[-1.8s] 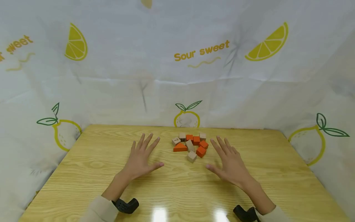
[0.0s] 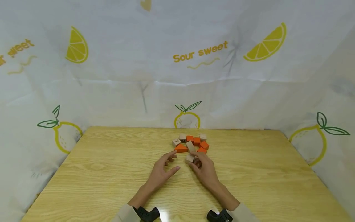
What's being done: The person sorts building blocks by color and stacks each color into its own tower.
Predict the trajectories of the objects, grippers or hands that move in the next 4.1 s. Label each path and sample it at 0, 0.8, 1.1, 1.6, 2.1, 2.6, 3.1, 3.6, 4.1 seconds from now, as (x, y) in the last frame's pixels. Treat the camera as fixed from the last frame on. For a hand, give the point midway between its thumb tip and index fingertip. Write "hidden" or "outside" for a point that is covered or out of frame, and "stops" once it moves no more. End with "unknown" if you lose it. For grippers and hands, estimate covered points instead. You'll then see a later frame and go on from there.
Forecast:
plain wooden cube: (190, 159) (183, 166) (181, 166) (173, 167) (161, 166) (152, 166) stops
left hand: (182, 160) (184, 166) (184, 167) (176, 167) (164, 167) (155, 167) stops
right hand: (194, 159) (188, 167) (185, 169) (177, 169) (165, 168) (156, 168) (155, 168) (163, 159) (176, 145)

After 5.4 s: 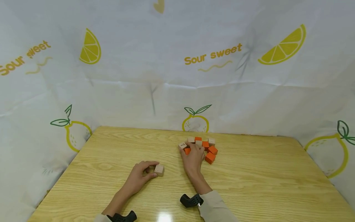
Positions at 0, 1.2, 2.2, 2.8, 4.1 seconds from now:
wooden cube with number 7: (183, 147) (176, 155) (166, 171) stops
right hand: (186, 145) (179, 155) (171, 171) stops

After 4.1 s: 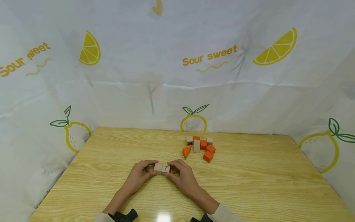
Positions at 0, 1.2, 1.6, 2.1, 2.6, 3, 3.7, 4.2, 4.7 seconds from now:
wooden cube with dark marking: (189, 141) (189, 141) (189, 141) (189, 141) (189, 140) (189, 139) (188, 137) (179, 143) (167, 154)
right hand: (170, 170) (190, 143) (193, 139) (193, 136) (193, 138) (192, 139) (192, 137) (184, 143) (172, 155)

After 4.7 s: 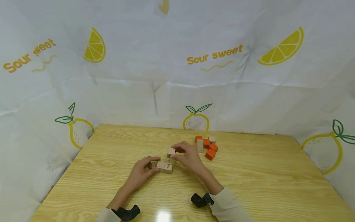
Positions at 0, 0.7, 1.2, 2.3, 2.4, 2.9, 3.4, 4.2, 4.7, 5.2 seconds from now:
wooden cube with dark marking: (171, 152) (162, 160) stops
right hand: (175, 153) (166, 161) (164, 162) (166, 162) (166, 162) (166, 162) (173, 167) (173, 165) (173, 165) (192, 146)

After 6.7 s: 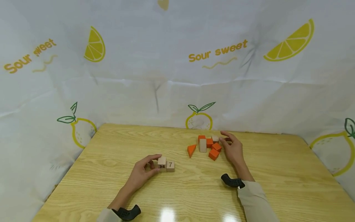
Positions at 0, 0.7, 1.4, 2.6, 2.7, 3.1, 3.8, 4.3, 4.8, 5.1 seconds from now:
plain wooden cube: (215, 139) (215, 139) (216, 139) (220, 135) (218, 135) (207, 138) (185, 150) (173, 160) (171, 163) (170, 163)
right hand: (225, 136) (221, 138) (222, 140) (224, 135) (223, 135) (212, 138) (189, 151) (177, 160) (174, 164) (173, 164)

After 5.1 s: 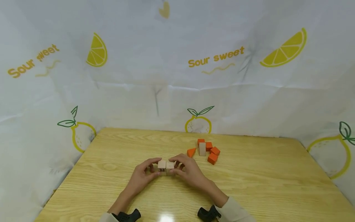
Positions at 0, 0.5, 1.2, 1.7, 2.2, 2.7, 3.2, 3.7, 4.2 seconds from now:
right hand: (173, 167) (173, 167) (173, 167) (186, 153) (203, 146) (204, 147) (201, 150) stops

